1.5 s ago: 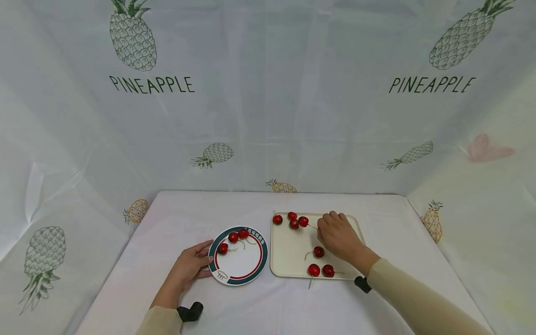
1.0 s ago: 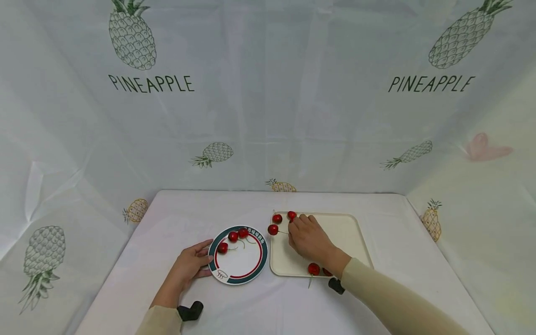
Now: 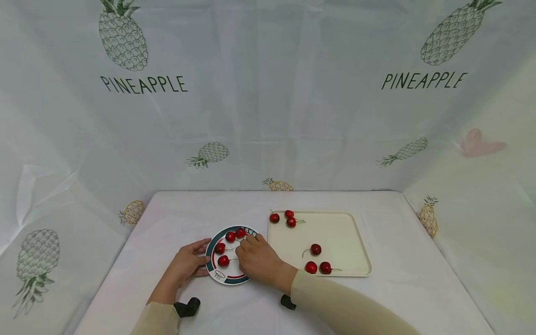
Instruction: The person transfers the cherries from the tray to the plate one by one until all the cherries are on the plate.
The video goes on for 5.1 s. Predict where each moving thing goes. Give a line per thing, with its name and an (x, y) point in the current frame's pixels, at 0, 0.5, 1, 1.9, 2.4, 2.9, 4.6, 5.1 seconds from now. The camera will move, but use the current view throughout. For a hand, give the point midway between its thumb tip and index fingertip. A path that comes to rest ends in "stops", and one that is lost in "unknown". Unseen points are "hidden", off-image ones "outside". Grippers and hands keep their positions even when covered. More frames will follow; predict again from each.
right hand: (242, 262) (235, 262) (235, 261) (268, 240) (311, 224) stops

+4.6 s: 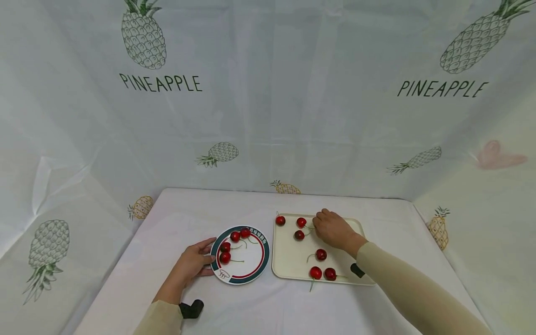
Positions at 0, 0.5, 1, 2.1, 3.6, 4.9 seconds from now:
red cherry with stem: (301, 222) (302, 223) (295, 221) (263, 237) (238, 252) (237, 250)
right hand: (319, 230) (319, 227) (315, 227) (284, 241) (256, 257) (264, 247)

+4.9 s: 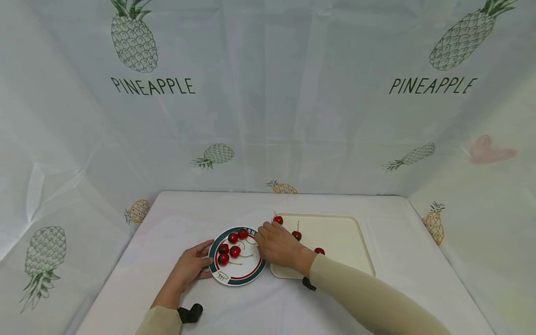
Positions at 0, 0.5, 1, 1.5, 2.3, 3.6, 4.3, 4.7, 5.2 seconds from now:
dark red cherry with stem: (296, 235) (296, 235) (296, 235) (296, 235) (295, 235) (290, 235) (270, 243) (250, 256) (231, 272)
right hand: (261, 247) (277, 233) (297, 225) (303, 227) (314, 234) (311, 235) (289, 242) (268, 255) (248, 268)

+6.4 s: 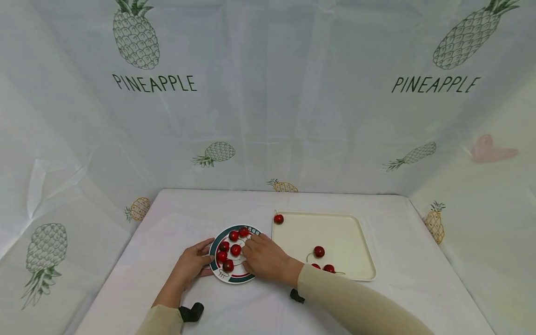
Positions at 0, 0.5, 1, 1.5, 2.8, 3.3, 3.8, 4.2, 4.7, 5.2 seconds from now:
red cherry with stem: (278, 219) (278, 219) (278, 219) (278, 219) (279, 217) (279, 216) (279, 216) (276, 217) (273, 223) (259, 231)
right hand: (245, 261) (269, 229) (280, 213) (278, 214) (288, 215) (291, 221) (294, 220) (290, 218) (288, 225) (273, 234)

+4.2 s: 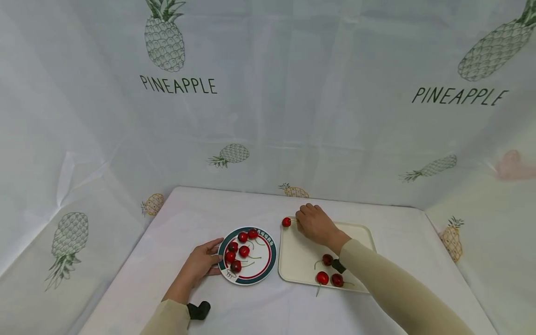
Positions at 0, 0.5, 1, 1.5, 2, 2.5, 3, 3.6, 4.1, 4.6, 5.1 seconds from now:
red cherry with stem: (286, 221) (283, 227) (270, 234) (255, 242) (249, 243) stops
right hand: (301, 224) (299, 230) (283, 238) (268, 247) (263, 251) (264, 250) (268, 249) (310, 245) (348, 261) (364, 286) (359, 287)

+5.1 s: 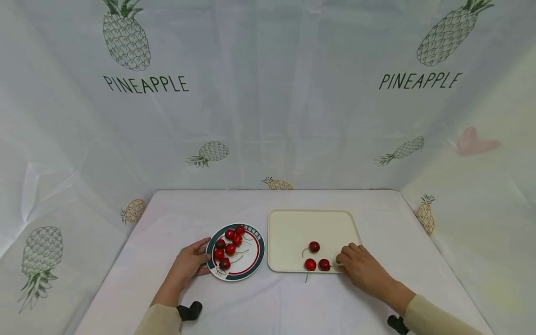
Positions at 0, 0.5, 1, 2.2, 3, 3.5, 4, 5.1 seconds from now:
dark red cherry with stem: (324, 265) (324, 261) (320, 251) (284, 242) (253, 252) (241, 260) (234, 267) (233, 267)
right hand: (343, 270) (340, 268) (340, 259) (303, 249) (268, 256) (255, 262) (249, 264) (250, 264)

